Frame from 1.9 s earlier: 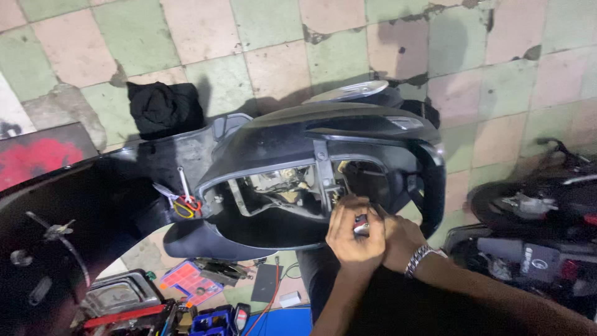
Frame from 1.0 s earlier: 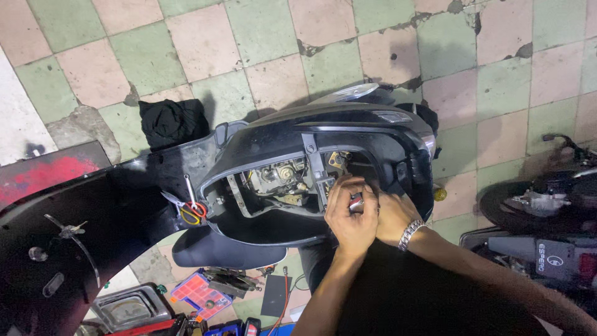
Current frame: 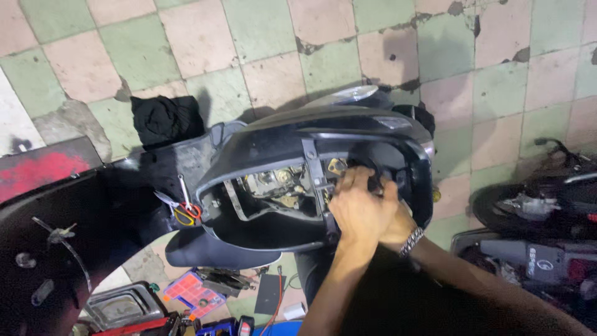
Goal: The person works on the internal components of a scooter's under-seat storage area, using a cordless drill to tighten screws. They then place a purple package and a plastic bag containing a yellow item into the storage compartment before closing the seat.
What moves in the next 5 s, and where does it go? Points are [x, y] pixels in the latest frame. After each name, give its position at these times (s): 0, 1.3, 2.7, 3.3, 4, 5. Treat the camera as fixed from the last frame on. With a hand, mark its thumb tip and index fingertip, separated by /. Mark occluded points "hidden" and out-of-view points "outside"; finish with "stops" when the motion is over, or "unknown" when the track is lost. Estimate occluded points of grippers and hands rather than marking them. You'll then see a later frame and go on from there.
black and red cordless drill: [373, 187] [364, 190] [373, 213] [367, 200] [380, 187] [417, 173]
left hand: [384, 181]/[370, 173] [373, 171]/[367, 164] [365, 204]/[362, 196] [381, 188]/[375, 179] [391, 171]/[386, 161] [422, 160]/[416, 151]
right hand: [359, 220]/[357, 199] [360, 222]/[362, 206] [396, 228]/[384, 193] [369, 228]/[372, 196] [381, 215]/[385, 185] [421, 183]/[412, 162]

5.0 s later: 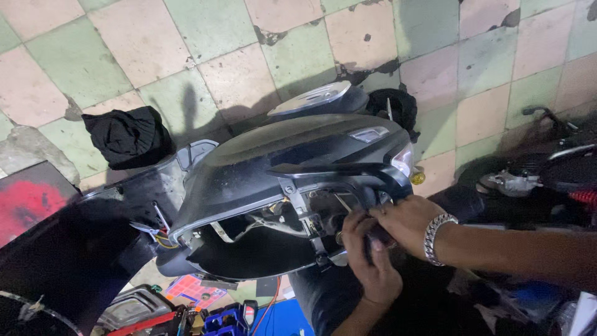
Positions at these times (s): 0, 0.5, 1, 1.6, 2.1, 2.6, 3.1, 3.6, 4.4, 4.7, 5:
black and red cordless drill: [377, 237] [359, 237] [365, 242] [368, 243] [349, 254] [326, 270] [331, 281] [323, 285] [325, 259] stops
left hand: [377, 239]/[372, 220] [365, 231]/[352, 214] [371, 238]/[366, 222] [374, 238]/[370, 225] [343, 248]/[343, 237] [317, 267]/[320, 253] [322, 278]/[324, 265] [314, 284]/[313, 271] [336, 248]/[325, 231] [316, 255]/[312, 243] [323, 275]/[315, 262]
right hand: [384, 238]/[375, 211] [378, 260]/[371, 224] [383, 264]/[373, 216] [378, 257]/[378, 226] [361, 265]/[357, 250] [345, 283]/[346, 262] [348, 292]/[346, 260] [339, 288]/[333, 249] [307, 275]/[314, 268] [341, 269]/[342, 247] [339, 274]/[343, 253]

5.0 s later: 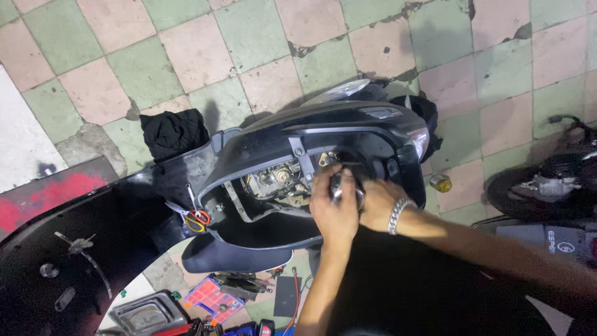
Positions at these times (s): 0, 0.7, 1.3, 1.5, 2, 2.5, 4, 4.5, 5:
black and red cordless drill: [346, 187] [346, 174] [368, 174] [368, 175] [378, 172] [379, 171] [359, 163] [334, 166] [355, 231]
left hand: [347, 175]/[339, 170] [348, 156]/[343, 149] [369, 153]/[367, 145] [369, 153]/[365, 146] [376, 145]/[376, 140] [378, 146]/[375, 139] [354, 150]/[350, 148] [328, 167]/[314, 163] [368, 254]/[338, 239]
right hand: [362, 210]/[365, 194] [356, 205]/[356, 179] [384, 204]/[383, 185] [384, 202]/[374, 162] [398, 211]/[387, 169] [396, 209]/[388, 171] [358, 186]/[356, 174] [343, 193]/[347, 190] [375, 250]/[361, 229]

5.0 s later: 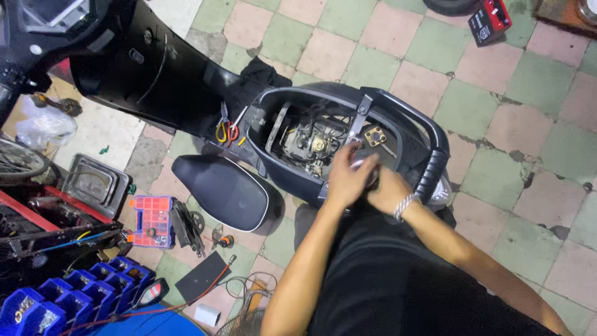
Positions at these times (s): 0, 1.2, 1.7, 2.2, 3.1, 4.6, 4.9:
black and red cordless drill: [364, 166] [225, 132] [240, 116] [240, 116] [240, 116] [240, 116] hidden
black scooter seat with white piping: [227, 191] [227, 191] [227, 191] [227, 191] [214, 185] [60, 151] [53, 73]
under-seat storage tub with purple package: hidden hidden hidden hidden hidden [223, 228] [266, 177]
left hand: [374, 159]/[357, 144] [234, 221]/[246, 222] [235, 232]/[244, 236] [249, 220]/[254, 231] [247, 216]/[226, 212] [63, 209]/outside [55, 219]/outside
right hand: [367, 190]/[368, 171] [219, 146]/[231, 135] [238, 142]/[244, 142] [272, 204]/[272, 209] [249, 216]/[257, 220] [307, 213]/[311, 199] [375, 160]/[380, 146]

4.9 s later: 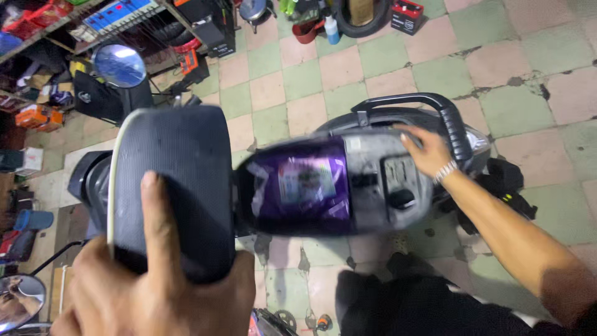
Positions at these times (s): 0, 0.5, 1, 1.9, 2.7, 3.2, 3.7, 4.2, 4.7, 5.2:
black scooter seat with white piping: [173, 191] [224, 128] [244, 129] [252, 107] [260, 133] [260, 160] [197, 170] [203, 179] stops
under-seat storage tub with purple package: [334, 185] [347, 160] [351, 158] [371, 169] [372, 173] [370, 167] [363, 169] [356, 171] stops
left hand: [228, 259]/[151, 177] [262, 156]/[210, 99] [281, 139]/[236, 94] [280, 104]/[224, 71] [283, 144]/[231, 116] [287, 205]/[232, 186] [205, 217]/[163, 225] [337, 227]/[338, 226] [311, 260]/[314, 255] [276, 273]/[278, 274]
right hand: [402, 139]/[398, 128] [400, 115]/[399, 108] [399, 123]/[396, 117] [323, 137]/[319, 131] [328, 136]/[320, 131] [328, 138]/[317, 131] [385, 122]/[372, 112] [371, 132]/[366, 113] [312, 249]/[310, 243] [288, 237]/[288, 223]

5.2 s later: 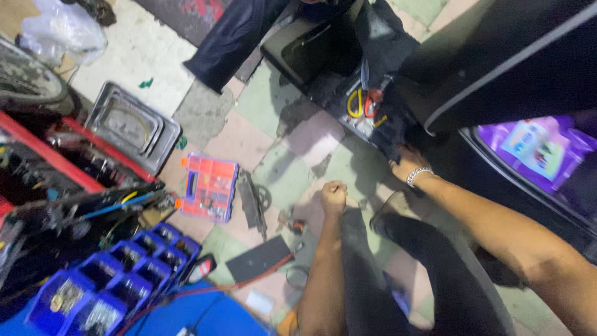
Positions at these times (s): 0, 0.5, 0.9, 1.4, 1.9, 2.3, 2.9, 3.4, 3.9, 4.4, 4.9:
black and red cordless drill: [377, 101] [391, 92] [374, 141] [405, 181] [460, 243] outside outside outside outside outside outside
small metal screw: hidden hidden hidden hidden [368, 182] [476, 204] outside outside outside outside outside
left hand: [341, 185]/[341, 186] [338, 98]/[332, 93] [354, 86]/[347, 81] [387, 76]/[388, 76] [355, 167]/[356, 163] [473, 207]/[473, 203] outside outside outside outside outside
right hand: [390, 161]/[400, 144] [392, 106]/[402, 90] [379, 161]/[391, 144] [398, 208]/[402, 192] [443, 256]/[443, 241] [561, 335]/[551, 305] outside outside outside outside outside

